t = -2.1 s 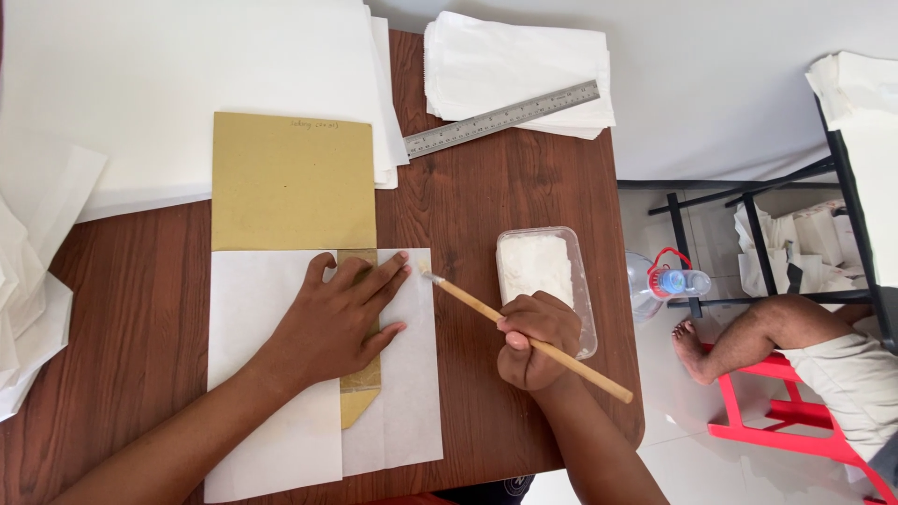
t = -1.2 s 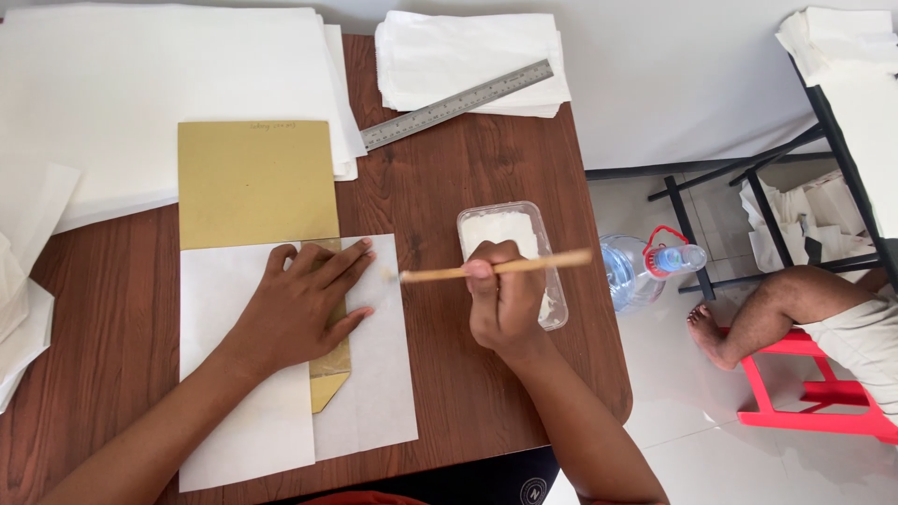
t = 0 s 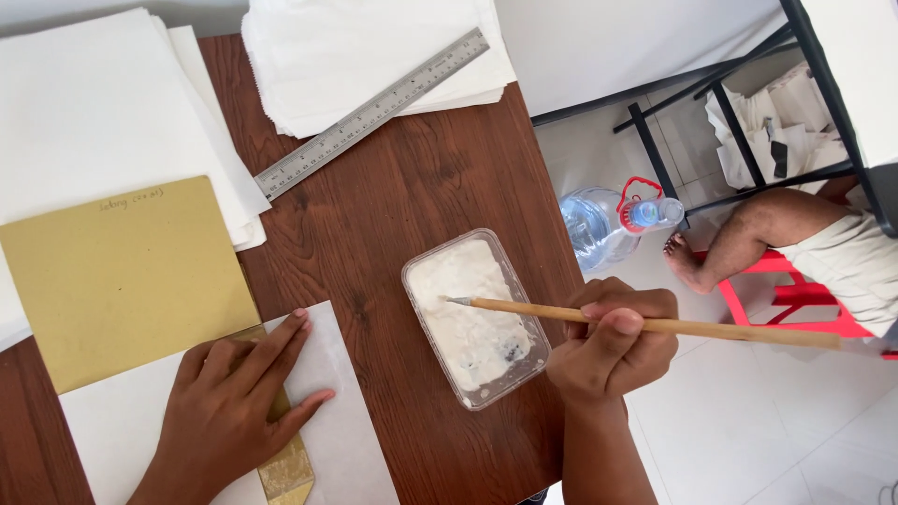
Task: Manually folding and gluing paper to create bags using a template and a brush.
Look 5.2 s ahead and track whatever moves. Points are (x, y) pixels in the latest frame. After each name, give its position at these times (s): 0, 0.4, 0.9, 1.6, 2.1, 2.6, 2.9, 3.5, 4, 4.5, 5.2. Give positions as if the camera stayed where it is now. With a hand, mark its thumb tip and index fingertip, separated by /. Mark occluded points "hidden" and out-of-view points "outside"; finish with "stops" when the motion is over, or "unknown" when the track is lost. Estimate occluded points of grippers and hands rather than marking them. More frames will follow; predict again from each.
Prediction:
wooden glue brush: (631, 321) (592, 270) (511, 353) (476, 423) (474, 442) (464, 435) (465, 373) (470, 452) (454, 408) (491, 438) (648, 315)
white paper sheet: (246, 452) (228, 471) (224, 477) (226, 480) (227, 480) (227, 480) (227, 482) (229, 476) stops
left hand: (332, 385)/(302, 320) (334, 394)/(295, 320) (340, 418)/(296, 326) (343, 425)/(289, 325) (347, 441)/(289, 322) (346, 450)/(289, 322) (346, 456)/(288, 325) (348, 453)/(292, 323) (346, 450)/(306, 331) stops
right hand: (629, 310)/(595, 317) (652, 237)/(609, 267) (556, 354)/(533, 351) (472, 427)/(468, 405) (460, 441)/(457, 423) (447, 434)/(449, 421) (470, 354)/(459, 377) (445, 455)/(458, 436) (440, 426)/(441, 400) (477, 459)/(469, 432) (662, 309)/(616, 301)

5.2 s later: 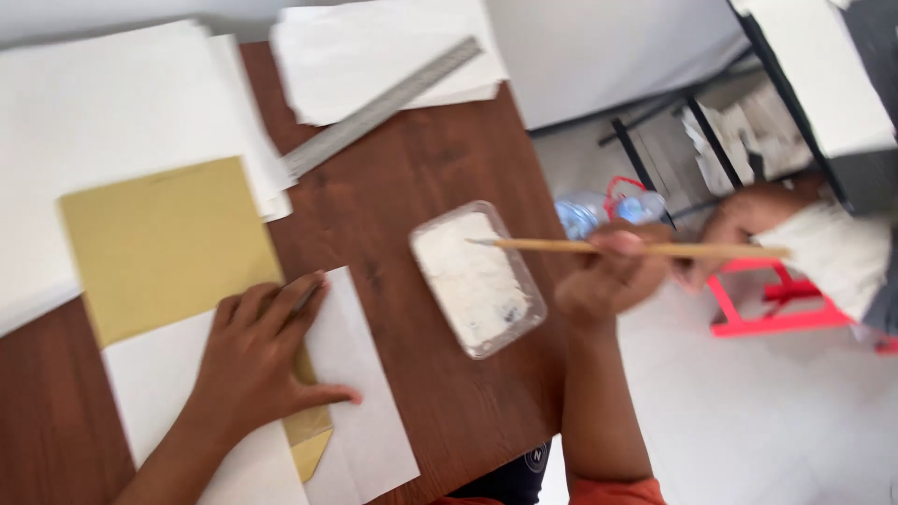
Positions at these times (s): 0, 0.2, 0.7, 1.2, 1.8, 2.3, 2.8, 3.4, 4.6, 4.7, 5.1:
wooden glue brush: (624, 248) (589, 237) (619, 235) (504, 351) (463, 390) (488, 384) (472, 393) (439, 398) (436, 381) (440, 377) (489, 370)
right hand: (635, 238)/(598, 244) (575, 227)/(561, 239) (640, 216)/(599, 234) (520, 346)/(513, 349) (500, 397)/(500, 387) (525, 380)/(514, 367) (486, 388)/(487, 395) (449, 387)/(459, 398) (437, 373)/(451, 392) (445, 366)/(453, 385) (499, 362)/(489, 362)

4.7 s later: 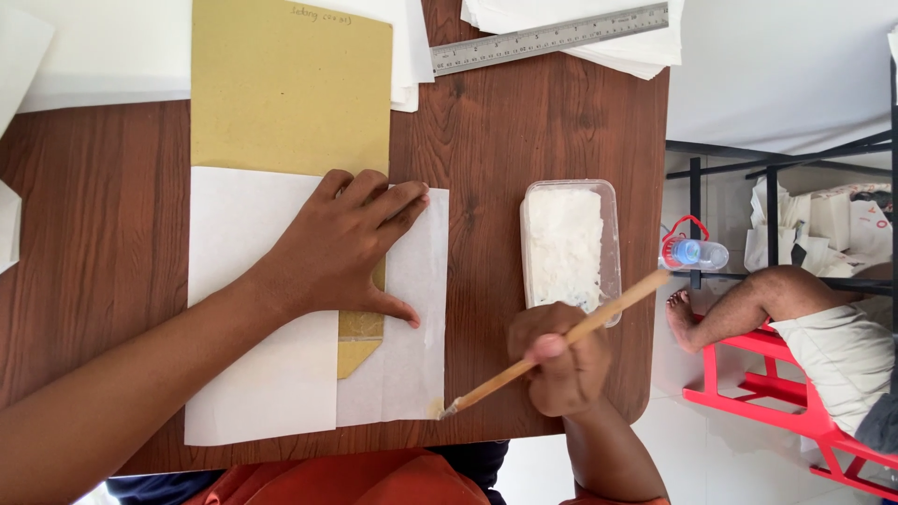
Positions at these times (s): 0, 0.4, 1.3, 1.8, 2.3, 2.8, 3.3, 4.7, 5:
wooden glue brush: (553, 346) (617, 362) (552, 322) (654, 249) (622, 232) (598, 229) (593, 235) stops
white paper sheet: (317, 306) (318, 307) (321, 304) (320, 320) (303, 321) (299, 316) (302, 323) (271, 315) (273, 310)
left hand: (421, 332)/(418, 198) (424, 333)/(417, 198) (424, 331)/(419, 200) (421, 290)/(428, 204) (362, 233)/(406, 169) (344, 208)/(397, 156) (337, 218)/(397, 161) (291, 303)/(295, 233) (289, 301)/(296, 231)
right hand: (549, 336)/(538, 356) (620, 357)/(588, 350) (550, 312)/(532, 339) (719, 214)/(670, 228) (654, 204)/(640, 218) (640, 198)/(612, 211) (475, 350)/(468, 331) (366, 257)/(355, 228) (359, 255)/(345, 219)

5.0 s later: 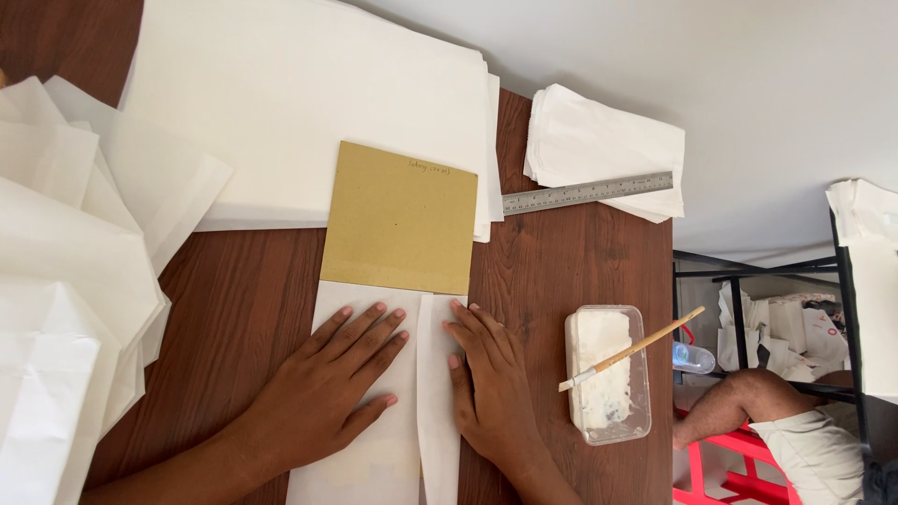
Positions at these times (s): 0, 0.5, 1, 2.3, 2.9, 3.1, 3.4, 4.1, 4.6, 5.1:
right hand: (456, 358)/(444, 326) (441, 372)/(457, 346) (412, 410)/(440, 411) (461, 381)/(464, 394) (434, 383)/(436, 387) (433, 378)/(424, 373) (431, 378)/(421, 338) (426, 377)/(429, 386) (423, 378)/(425, 384) (444, 402)/(437, 398)

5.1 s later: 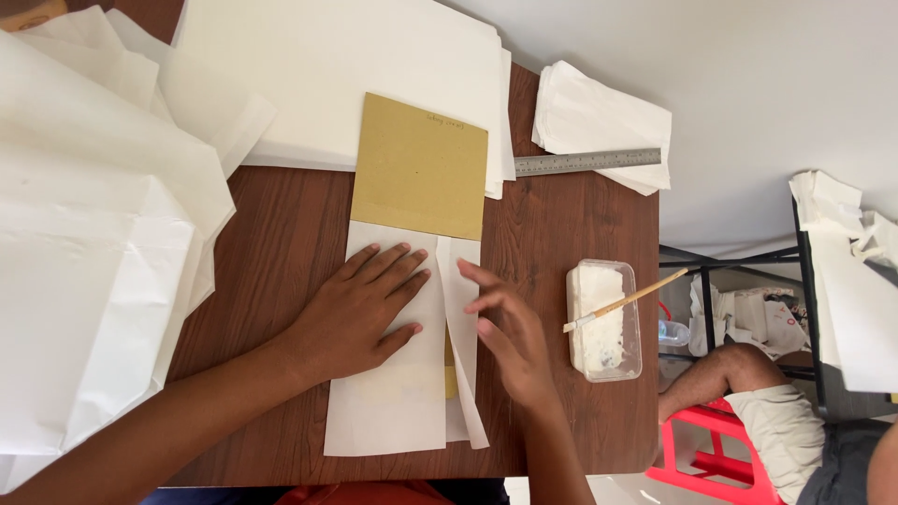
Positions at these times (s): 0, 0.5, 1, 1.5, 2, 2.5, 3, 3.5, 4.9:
left hand: (420, 327)/(426, 277) (419, 324)/(449, 274) (417, 325)/(449, 280) (413, 326)/(442, 283) (414, 326)/(443, 279) (417, 327)/(435, 265) (415, 327)/(437, 263) (438, 259)/(442, 222) (438, 270)/(442, 220)
right hand: (477, 321)/(467, 323) (442, 443)/(464, 423) (434, 432)/(433, 441) (428, 437)/(424, 442) (422, 496)/(414, 488) (454, 342)/(453, 298) (447, 323)/(443, 278) (461, 308)/(447, 278) (465, 314)/(451, 285)

